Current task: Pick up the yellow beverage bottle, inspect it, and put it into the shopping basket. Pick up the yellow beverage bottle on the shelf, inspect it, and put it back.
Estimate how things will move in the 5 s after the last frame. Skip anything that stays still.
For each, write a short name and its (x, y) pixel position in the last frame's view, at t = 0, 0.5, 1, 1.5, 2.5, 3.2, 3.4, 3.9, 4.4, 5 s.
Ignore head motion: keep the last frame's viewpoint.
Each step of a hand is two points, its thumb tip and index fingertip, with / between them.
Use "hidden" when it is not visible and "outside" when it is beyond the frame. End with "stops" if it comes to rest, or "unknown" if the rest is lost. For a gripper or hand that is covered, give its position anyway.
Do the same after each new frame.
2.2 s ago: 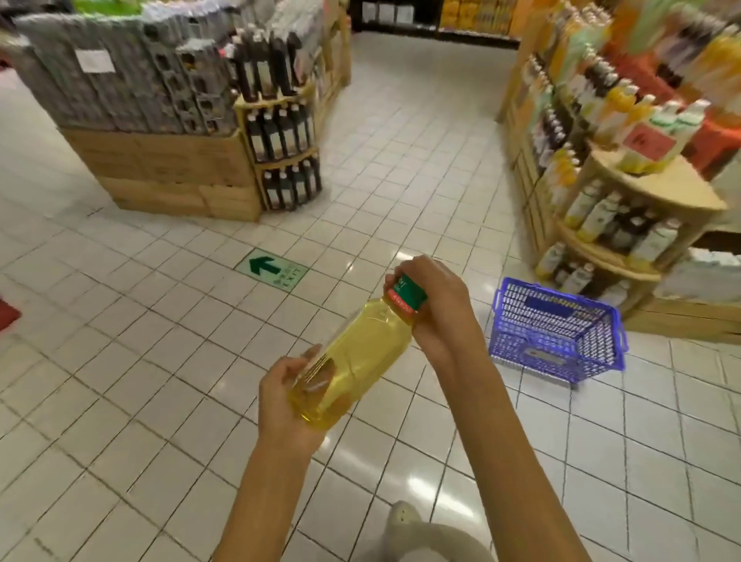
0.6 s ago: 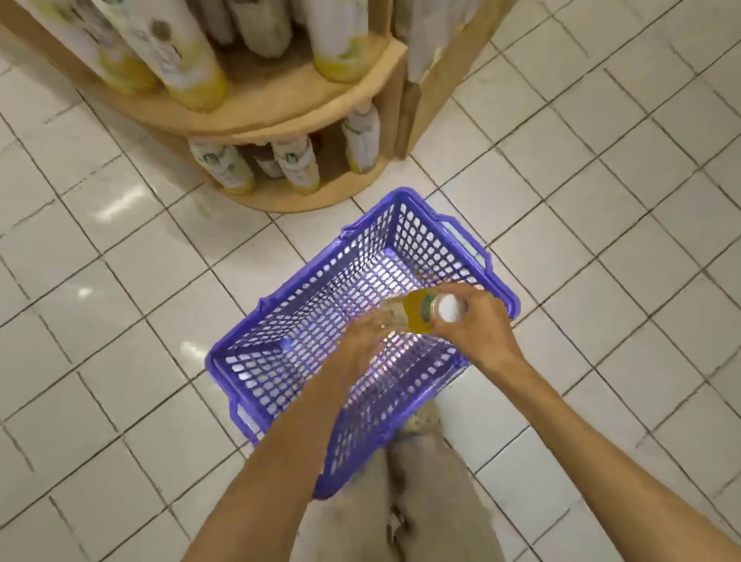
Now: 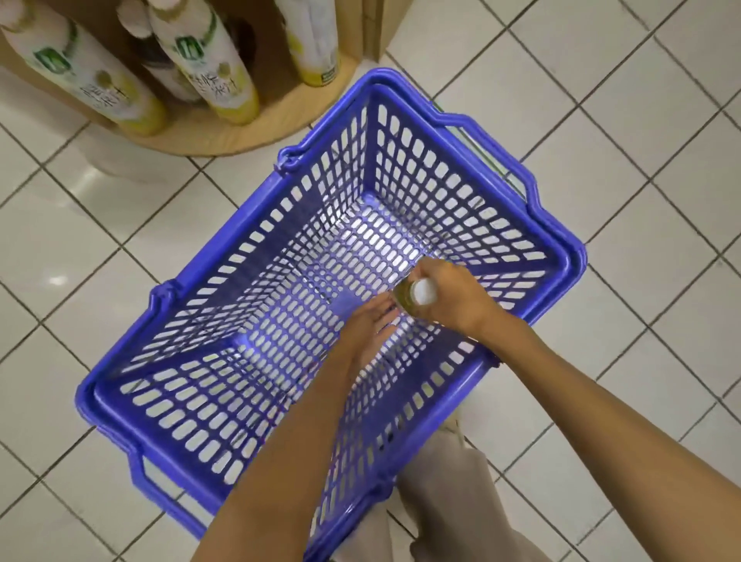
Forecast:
yellow tea bottle with green and red neck band: (413, 293) (424, 306) (424, 306) hidden hidden hidden hidden hidden hidden hidden

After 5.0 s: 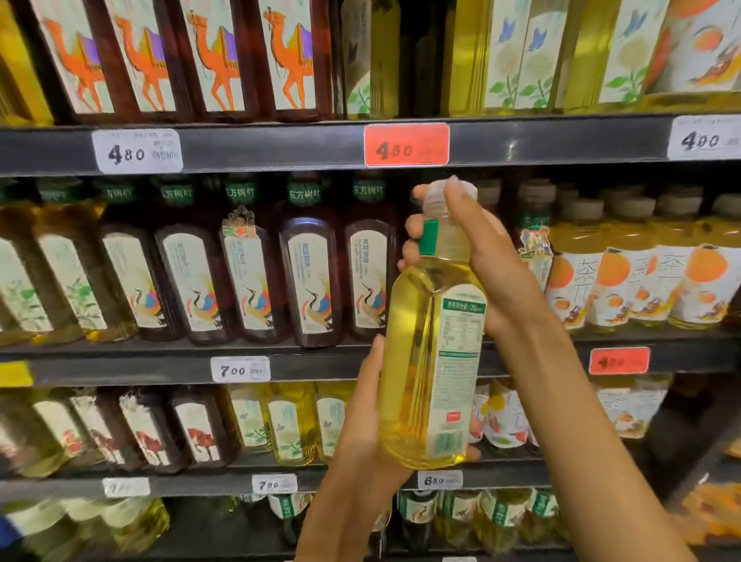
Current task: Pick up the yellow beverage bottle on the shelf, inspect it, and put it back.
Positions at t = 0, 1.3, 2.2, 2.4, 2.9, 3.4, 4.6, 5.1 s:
yellow tea bottle with green neck band: (434, 336) (411, 335) hidden hidden (463, 388) (460, 387) (459, 382) (492, 421)
left hand: (392, 340)/(459, 347) (355, 332)/(412, 339) unknown
right hand: (438, 184)/(409, 194) (406, 201)/(397, 208) unknown

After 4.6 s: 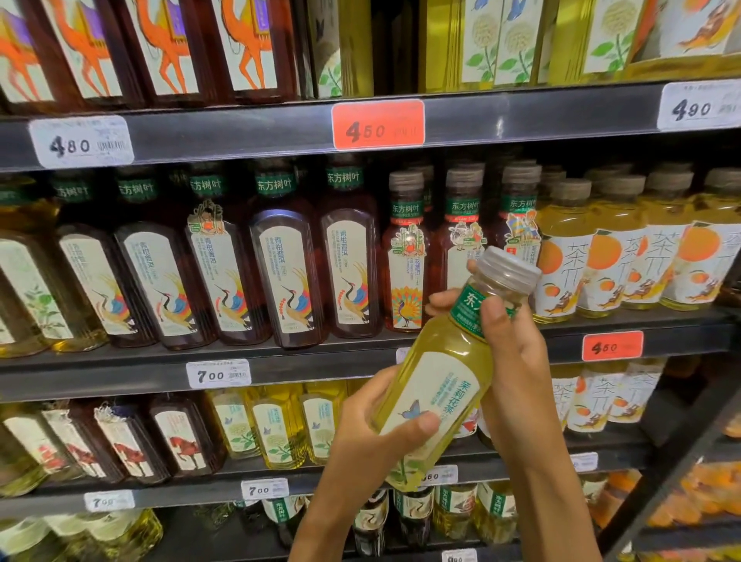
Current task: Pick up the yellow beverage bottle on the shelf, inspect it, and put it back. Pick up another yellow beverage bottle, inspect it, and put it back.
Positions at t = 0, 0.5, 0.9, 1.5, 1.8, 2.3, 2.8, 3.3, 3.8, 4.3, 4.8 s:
yellow tea bottle with green neck band: (446, 377) (485, 417) (503, 439) (506, 390) (488, 367) (485, 300) (508, 260) (468, 8) outside outside outside
left hand: (446, 425)/(441, 369) (495, 438)/(502, 416) (510, 434)/(523, 451) (505, 399)/(521, 387) (524, 399)/(516, 383) (536, 354)/(495, 306) (502, 266)/(546, 282) outside outside outside outside
right hand: (484, 293)/(454, 274) (529, 323)/(508, 315) (548, 345)/(515, 341) (528, 281)/(509, 287) (515, 259)/(486, 263) (510, 195)/(492, 196) (568, 84)/(516, 111) outside outside outside outside

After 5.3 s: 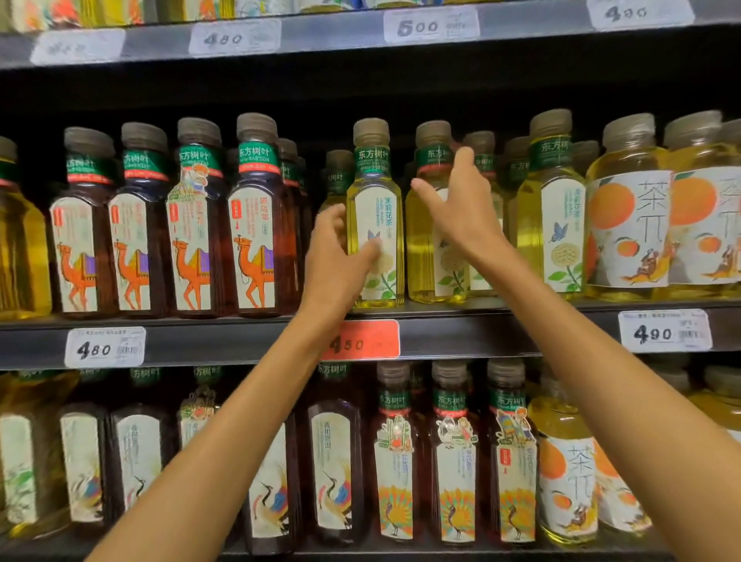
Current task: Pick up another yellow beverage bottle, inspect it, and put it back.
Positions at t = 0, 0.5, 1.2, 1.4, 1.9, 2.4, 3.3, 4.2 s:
yellow tea bottle with green neck band: (374, 220) (376, 316) stops
yellow tea bottle with green and red neck band: (437, 218) (461, 208) (467, 485) outside outside outside outside outside
left hand: (374, 237)/(348, 207) (454, 287)/(414, 219) outside/(483, 491) outside outside outside outside outside
right hand: (412, 181)/(440, 169) (422, 188)/(459, 151) (482, 345)/(433, 380) (470, 414)/(437, 445) outside outside (559, 533)/(491, 520) (525, 526)/(483, 498)

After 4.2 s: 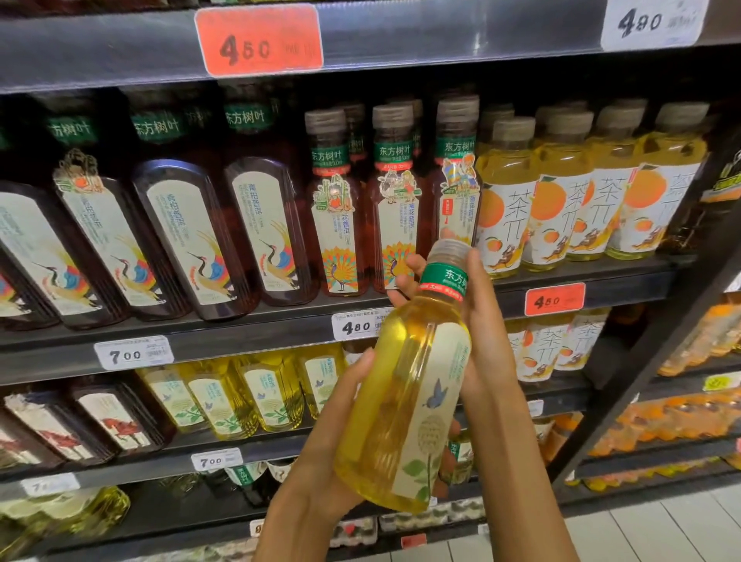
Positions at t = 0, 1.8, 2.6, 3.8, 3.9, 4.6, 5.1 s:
yellow tea bottle with green and red neck band: (409, 382) (408, 402) (421, 361) (425, 345) (436, 356) (419, 356) (409, 343)
left hand: (389, 361)/(447, 388) (378, 409)/(444, 402) (427, 455)/(408, 357) (434, 439)/(382, 336) (440, 454)/(401, 357) (380, 372)/(425, 362) (360, 340)/(429, 346)
right hand: (461, 249)/(423, 237) (461, 274)/(436, 284) (457, 256)/(432, 234) (479, 283)/(454, 216) (510, 257)/(457, 221) (441, 218)/(403, 243) (453, 193)/(393, 210)

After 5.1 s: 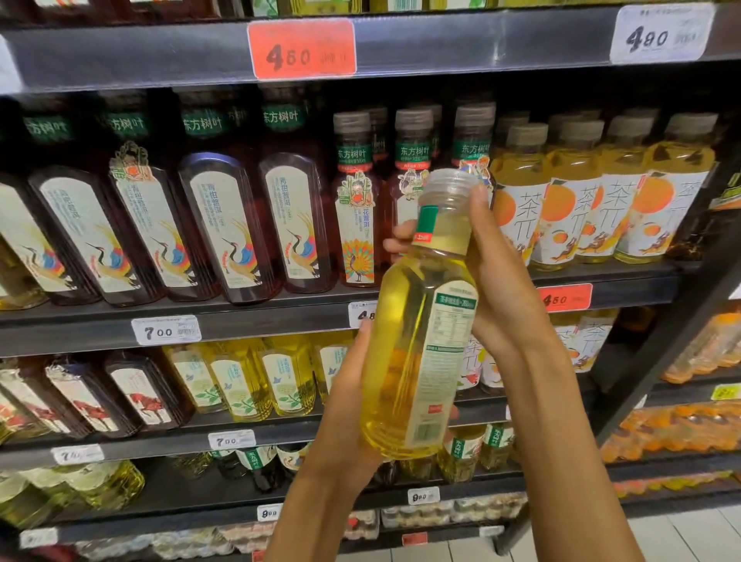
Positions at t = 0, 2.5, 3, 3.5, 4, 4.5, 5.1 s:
yellow tea bottle with green and red neck band: (423, 324) (424, 337) (409, 274) (398, 273) (400, 268) (414, 276) (412, 292)
left hand: (378, 320)/(440, 330) (422, 344)/(459, 307) (437, 374)/(414, 294) (409, 331)/(390, 253) (408, 343)/(401, 289) (380, 290)/(427, 303) (376, 289)/(440, 299)
right hand: (468, 188)/(412, 203) (398, 210)/(376, 240) (420, 140)/(407, 109) (396, 300)/(374, 207) (390, 174)/(369, 156) (442, 108)/(399, 131) (421, 131)/(384, 154)

